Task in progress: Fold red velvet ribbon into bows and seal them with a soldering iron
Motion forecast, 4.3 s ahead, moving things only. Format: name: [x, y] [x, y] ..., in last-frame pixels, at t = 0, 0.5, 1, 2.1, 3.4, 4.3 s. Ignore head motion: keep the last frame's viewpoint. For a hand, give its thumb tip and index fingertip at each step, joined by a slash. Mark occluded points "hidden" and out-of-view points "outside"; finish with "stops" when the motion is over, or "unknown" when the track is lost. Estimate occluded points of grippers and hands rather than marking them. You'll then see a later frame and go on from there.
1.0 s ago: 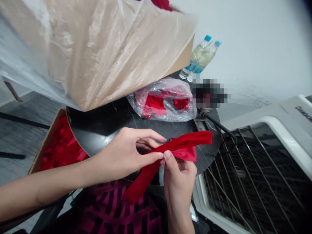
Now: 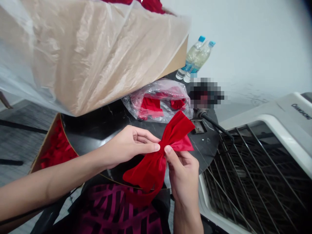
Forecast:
red velvet bow: [162, 147] [164, 145] [164, 142] [162, 134] [162, 136] [161, 140]
left hand: [164, 151]/[162, 145] [163, 146]/[166, 143] [164, 144]/[166, 139] [166, 139]/[161, 127] [163, 142]/[162, 136] [162, 149]/[156, 140]
right hand: [165, 148]/[163, 153] [168, 145]/[166, 151] [169, 145]/[166, 147] [162, 135]/[164, 140] [167, 134]/[165, 141] [167, 139]/[165, 143]

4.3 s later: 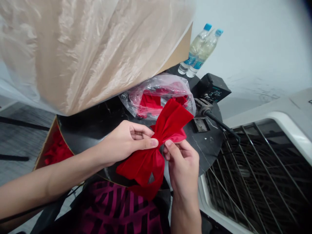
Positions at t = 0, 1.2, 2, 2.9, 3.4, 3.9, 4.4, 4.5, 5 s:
red velvet bow: [160, 142] [159, 146] [162, 143] [165, 132] [162, 132] [158, 135] [155, 139] stops
black soldering iron: [214, 118] [214, 118] [214, 118] [217, 118] [245, 125] [244, 121] [194, 118] [191, 119] [187, 120]
left hand: [160, 151]/[154, 141] [157, 149]/[155, 143] [161, 146]/[163, 142] [165, 134]/[165, 130] [162, 133]/[161, 129] [158, 136]/[159, 133] [155, 140]/[155, 139] stops
right hand: [166, 140]/[164, 144] [161, 143]/[160, 143] [165, 140]/[160, 142] [208, 114]/[215, 113] [245, 122]/[248, 123] [250, 113]/[240, 117] [191, 111]/[190, 113] [189, 113]/[187, 117] [182, 115]/[180, 119]

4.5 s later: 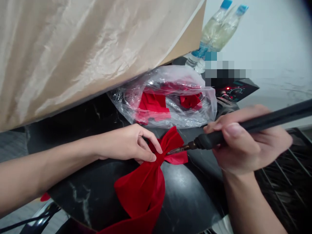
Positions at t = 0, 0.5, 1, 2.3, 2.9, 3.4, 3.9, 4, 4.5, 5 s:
black soldering iron: [229, 133] [220, 136] [220, 135] [217, 135] [217, 136] [223, 136] [220, 138] [219, 138] [214, 137] [211, 136]
right hand: [220, 122]/[216, 127] [207, 124]/[204, 131] [202, 127]/[201, 135] [192, 133]/[194, 137] [190, 134]/[193, 137] [205, 128]/[203, 135] [201, 129]/[200, 137] [200, 129]/[198, 136] [194, 129]/[194, 135] [192, 130]/[191, 135]

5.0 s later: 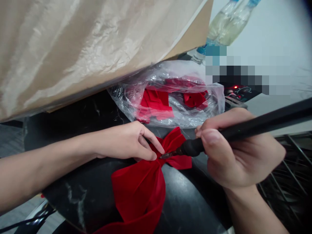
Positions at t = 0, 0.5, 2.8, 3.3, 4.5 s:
red velvet bow: [160, 158] [160, 158] [161, 166] [160, 164] [160, 169]
black soldering iron: [225, 135] [224, 136] hidden [275, 128] [248, 121]
left hand: [158, 160]/[164, 157] [158, 160]/[164, 156] [159, 170]/[161, 160] [158, 168]/[161, 157] [154, 177]/[162, 158]
right hand: [199, 129]/[198, 134] [193, 131]/[196, 137] unknown

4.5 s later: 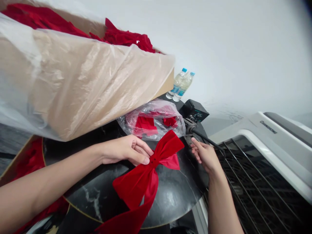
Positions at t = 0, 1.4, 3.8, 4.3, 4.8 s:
red velvet bow: [153, 161] [142, 158] hidden hidden hidden
left hand: [151, 163]/[154, 156] [137, 164]/[138, 150] unknown
right hand: [191, 137]/[192, 146] [155, 175]/[151, 176] unknown

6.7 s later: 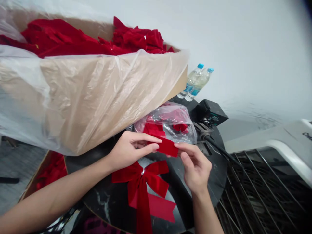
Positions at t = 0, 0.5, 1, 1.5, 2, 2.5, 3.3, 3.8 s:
short red ribbon strip: [167, 147] [166, 152] [164, 149] [162, 151] [162, 151] stops
left hand: [159, 149]/[163, 141] [155, 148]/[165, 144] [159, 156]/[161, 151] [159, 153]/[161, 141] [160, 153]/[161, 145] [159, 151]/[159, 147] [159, 153]/[159, 149] [157, 154]/[157, 150]
right hand: [180, 152]/[177, 143] [169, 154]/[167, 149] [167, 156]/[169, 153] [162, 153]/[162, 145] [163, 152]/[163, 150] [163, 154]/[163, 150] [164, 154]/[163, 150] [163, 155]/[161, 154]

